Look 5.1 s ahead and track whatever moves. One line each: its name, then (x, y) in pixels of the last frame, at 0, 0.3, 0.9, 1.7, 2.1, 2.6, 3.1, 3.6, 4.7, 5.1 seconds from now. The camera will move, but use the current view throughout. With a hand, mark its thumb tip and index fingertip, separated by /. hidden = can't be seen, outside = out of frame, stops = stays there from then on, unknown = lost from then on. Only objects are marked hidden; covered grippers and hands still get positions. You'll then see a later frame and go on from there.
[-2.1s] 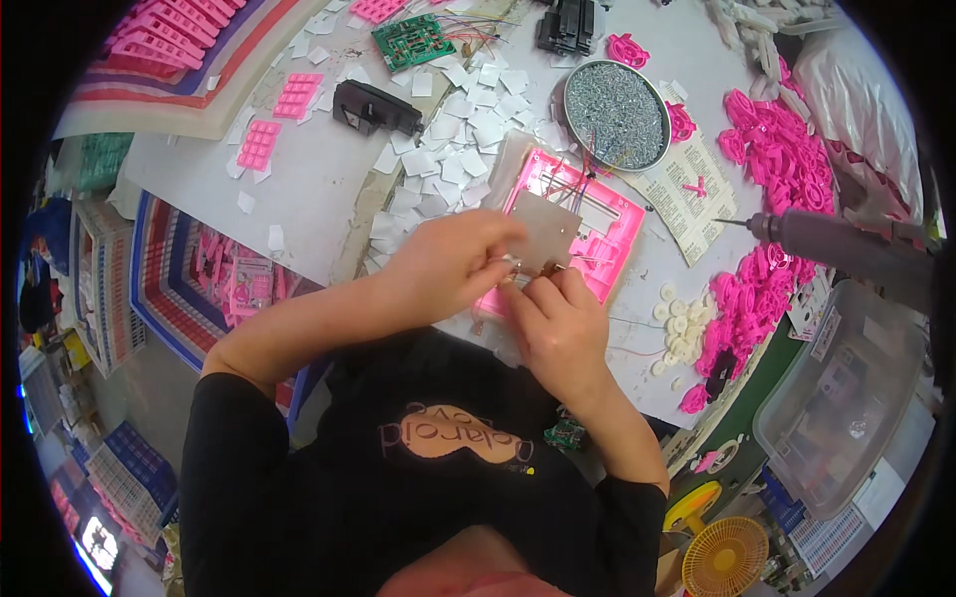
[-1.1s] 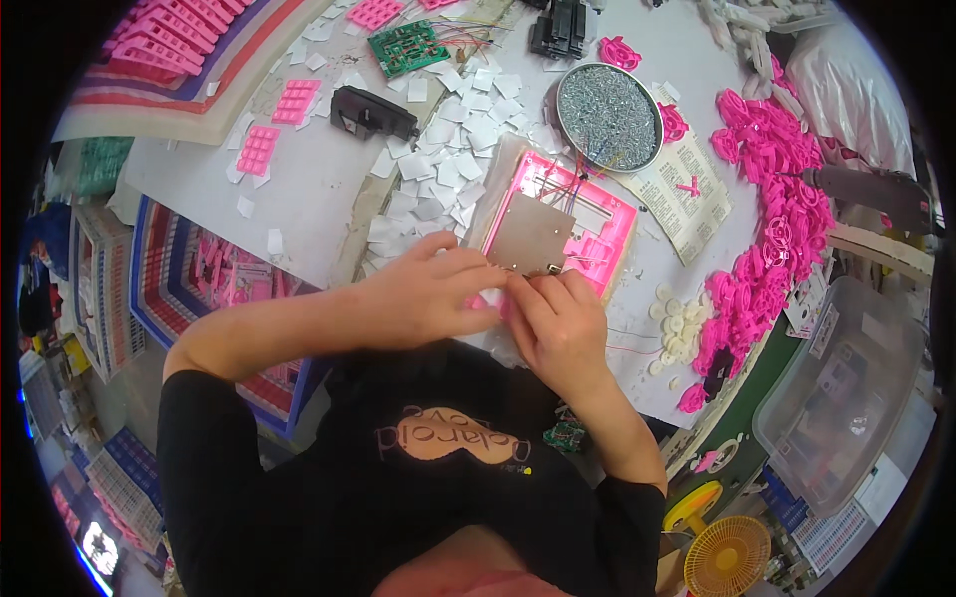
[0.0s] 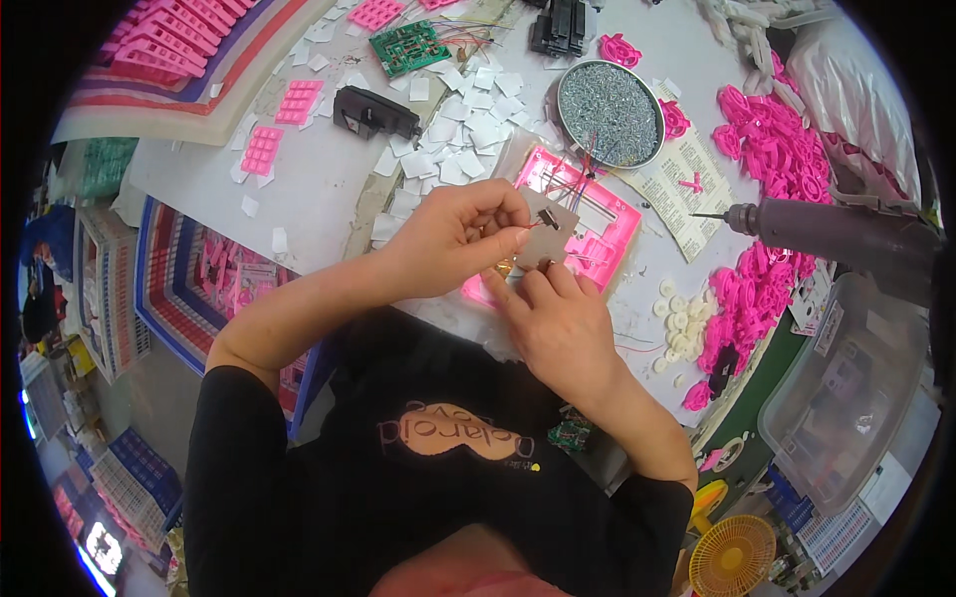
pink plastic panel with circuit board: (557, 239) (556, 240) (559, 243) (554, 245) (558, 243) (555, 245) (553, 244) (547, 252) stops
left hand: (518, 240)/(520, 233) (516, 249)/(513, 243) (517, 286)/(525, 275) (381, 332)/(385, 311) (501, 330)/(520, 319) (508, 339)/(549, 333) (501, 347)/(553, 333) (532, 177)/(542, 156) (537, 174)/(542, 162) (567, 198)/(575, 191)
right hand: (518, 318)/(497, 274) (523, 326)/(507, 284) (546, 296)/(557, 263) (548, 341)/(559, 327) (543, 341)/(555, 325) (552, 338)/(563, 317) (560, 367)/(565, 337) (586, 199)/(594, 206) (575, 190)/(582, 190) (523, 273)/(518, 248)

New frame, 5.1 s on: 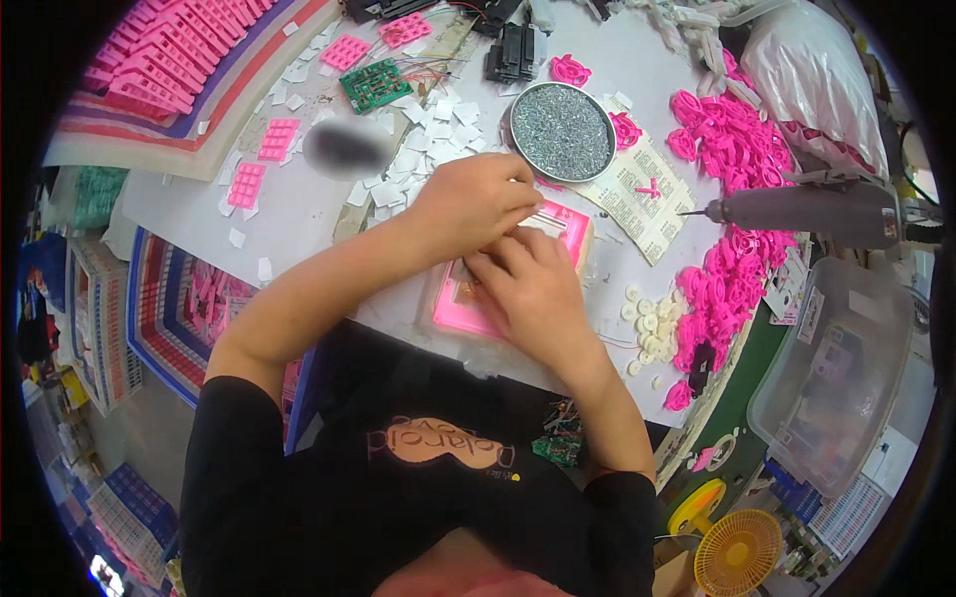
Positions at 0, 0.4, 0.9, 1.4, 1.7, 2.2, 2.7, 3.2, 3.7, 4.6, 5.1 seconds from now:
left hand: (524, 214)/(532, 207) (532, 223)/(542, 210) (530, 233)/(528, 226) (519, 242)/(518, 231) (515, 255)/(517, 244) (525, 233)/(522, 218) (520, 224)/(523, 218) (527, 222)/(518, 217) (524, 230)/(519, 222) (518, 199)/(515, 186) (529, 200)/(532, 181)
right hand: (488, 288)/(480, 264) (561, 233)/(566, 223) (523, 272)/(532, 272) (534, 277)/(543, 274) (534, 280)/(542, 270) (541, 252)/(548, 246) (549, 274)/(540, 255) (548, 273)/(546, 258) (542, 271)/(538, 250) (542, 283)/(539, 262) (560, 218)/(560, 196)

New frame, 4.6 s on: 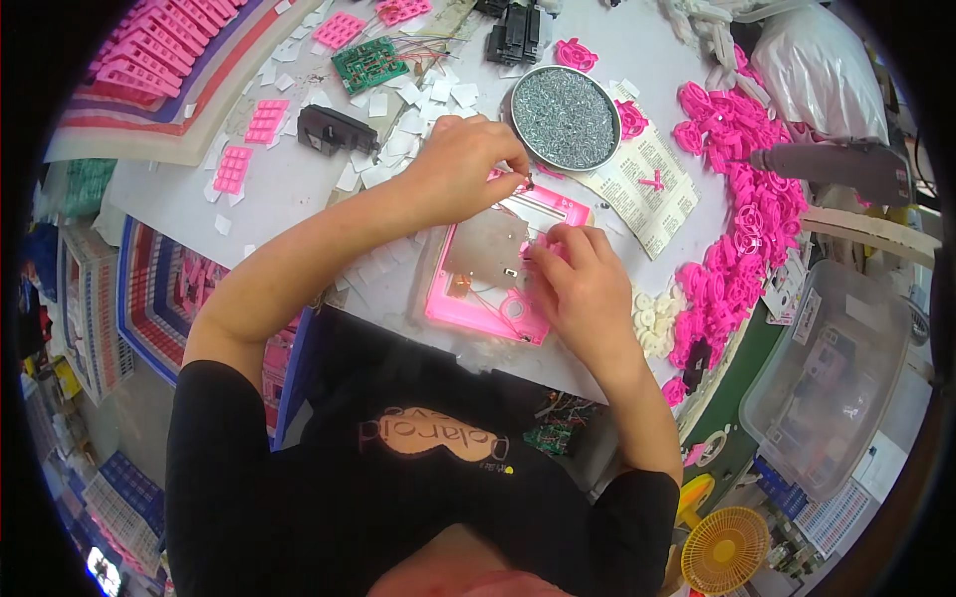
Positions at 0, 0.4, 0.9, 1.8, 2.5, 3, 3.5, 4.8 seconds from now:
black and grey roller module: (524, 34) (524, 34) (524, 34) (539, 20) (499, 258) (518, 248) (514, 251) (528, 249)
grey electric screwdriver: (834, 166) (834, 166) (834, 166) (834, 166) (834, 166) (834, 166) (834, 166) (796, 181)
left hand: (517, 187)/(515, 173) (530, 188)/(533, 169) (512, 204)/(509, 193) (489, 227)/(490, 223) (475, 212)/(474, 201) (490, 229)/(491, 221) (477, 248)/(486, 234) (526, 249)/(512, 206)
right hand: (540, 275)/(537, 253) (561, 209)/(562, 186) (538, 213)/(543, 191) (528, 38)/(557, 28) (498, 275)/(507, 227) (535, 271)/(541, 212) (529, 274)/(521, 233) (760, 147)/(770, 103)

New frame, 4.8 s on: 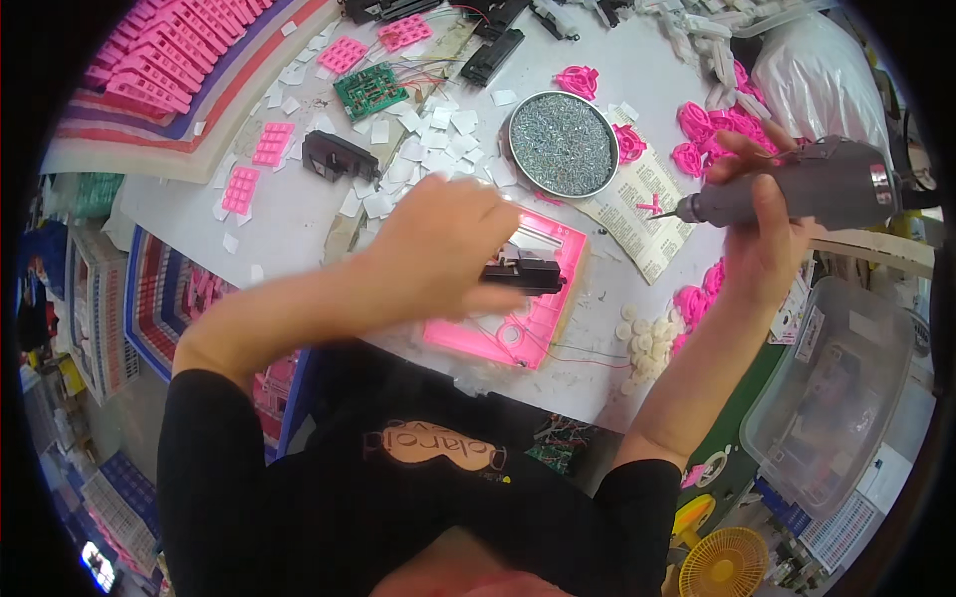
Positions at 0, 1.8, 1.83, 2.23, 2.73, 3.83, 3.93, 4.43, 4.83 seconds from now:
black and grey roller module: (517, 276) (496, 280) (499, 280) (520, 241) (513, 227) (523, 231) stops
grey electric screwdriver: (789, 194) (681, 326) (686, 304) (765, 151) (765, 151) (754, 285) (730, 316) (730, 307) (675, 245)
left hand: (517, 275)/(503, 232) (486, 303)/(488, 270) (489, 301)/(491, 268) (484, 290)/(479, 212) (488, 292)/(497, 226) (531, 236)/(531, 233) (522, 265)/(526, 257) (531, 262)/(530, 239) (521, 255)/(525, 223)
right hand: (748, 164)/(758, 116) (508, 328)/(541, 223) (518, 328)/(561, 197) (539, 264)/(545, 233) (543, 255)/(548, 217) (694, 250)/(718, 192) (675, 299)/(699, 238) (658, 283)/(688, 237) (579, 203)/(605, 201)

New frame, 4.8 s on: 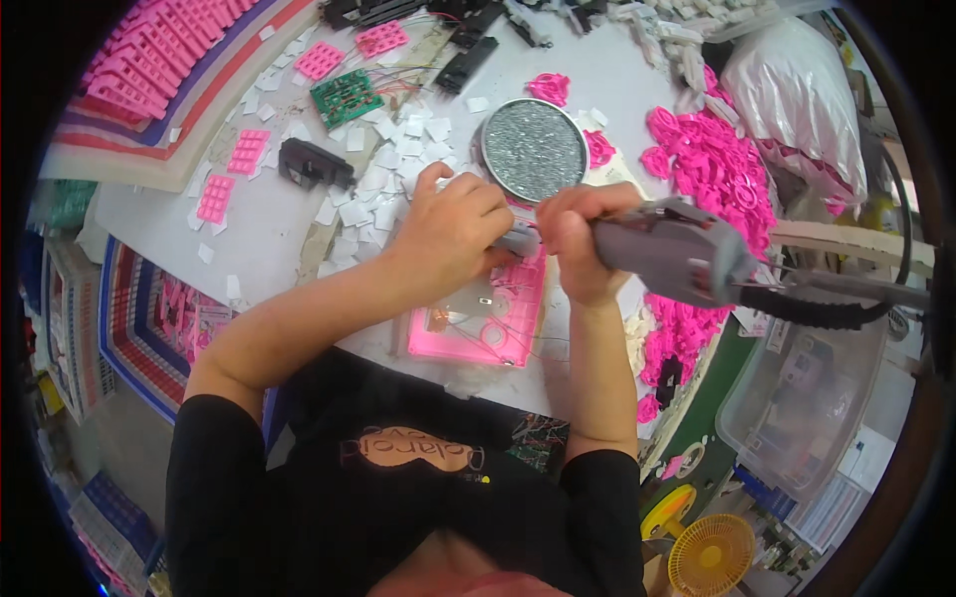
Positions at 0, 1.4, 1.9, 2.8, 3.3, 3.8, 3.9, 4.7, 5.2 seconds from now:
grey electric screwdriver: (650, 248) (701, 130) stops
round pink knob: hidden (483, 324) (503, 303) (498, 308) (497, 301) (505, 304) hidden hidden hidden
pink plastic panel with cutouts: hidden hidden hidden hidden (134, 70) (436, 251) (454, 258) (486, 265) (486, 267)
pink plastic panel with cutouts: hidden hidden hidden hidden (234, 78) (261, 121) stops
Hello Kitty printed card: hidden hidden hidden hidden hidden (759, 292) (763, 287) (471, 276) (450, 279)
left hand: (498, 259)/(502, 229) (467, 334)/(491, 307) (474, 337)/(495, 303) (140, 46)/(96, 93) unknown
right hand: (557, 209)/(583, 207) (507, 315)/(508, 304) (513, 300)/(516, 287) (523, 306)/(522, 286) (528, 326)/(531, 308) (745, 318)/(753, 304) (754, 314)/(760, 310) (500, 324)/(525, 241) (469, 330)/(504, 251)

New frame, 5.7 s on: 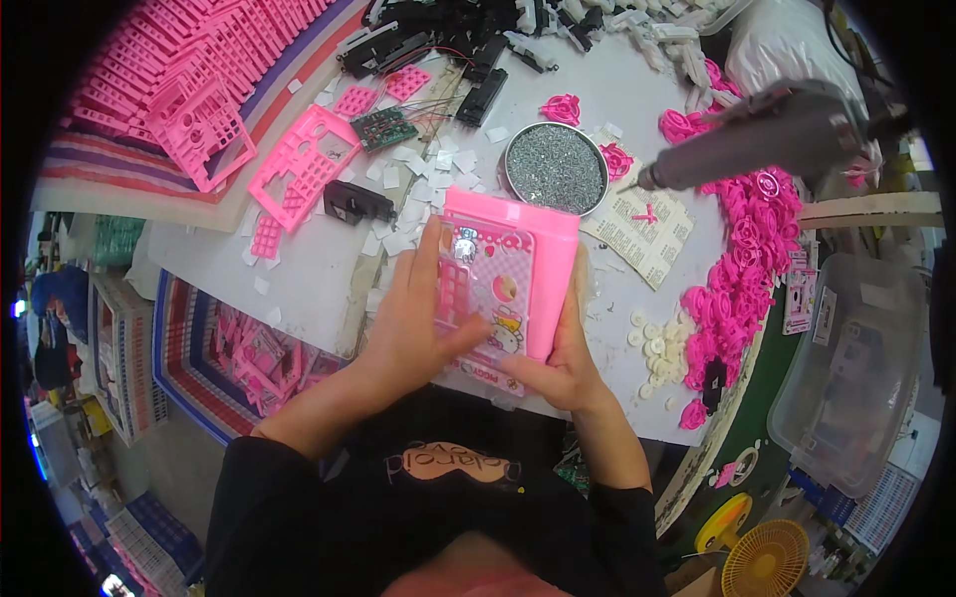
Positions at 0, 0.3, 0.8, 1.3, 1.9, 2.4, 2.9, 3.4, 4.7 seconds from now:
pink plastic panel with cutouts: (505, 284) (498, 288) (498, 290) (497, 257) (518, 246) (550, 241) (567, 237) (577, 300) (517, 300)
Hello Kitty printed card: (481, 306) (476, 303) (482, 299) (483, 277) (507, 265) (541, 263) (576, 248) hidden hidden
left hand: (476, 326)/(427, 215) (472, 324)/(414, 210) (431, 232)/(442, 214) (413, 215)/(431, 209) (414, 242)/(428, 269) (419, 161)/(505, 199) (500, 261)/(557, 309) (488, 300)/(512, 278) (462, 359)/(496, 333)
right hand: (500, 360)/(525, 266) (489, 361)/(519, 264) (520, 348)/(532, 256) (519, 362)/(531, 293) (527, 357)/(537, 296) (574, 346)/(558, 286) (602, 312)/(554, 280) (600, 292)/(608, 256) (550, 328)/(564, 269)

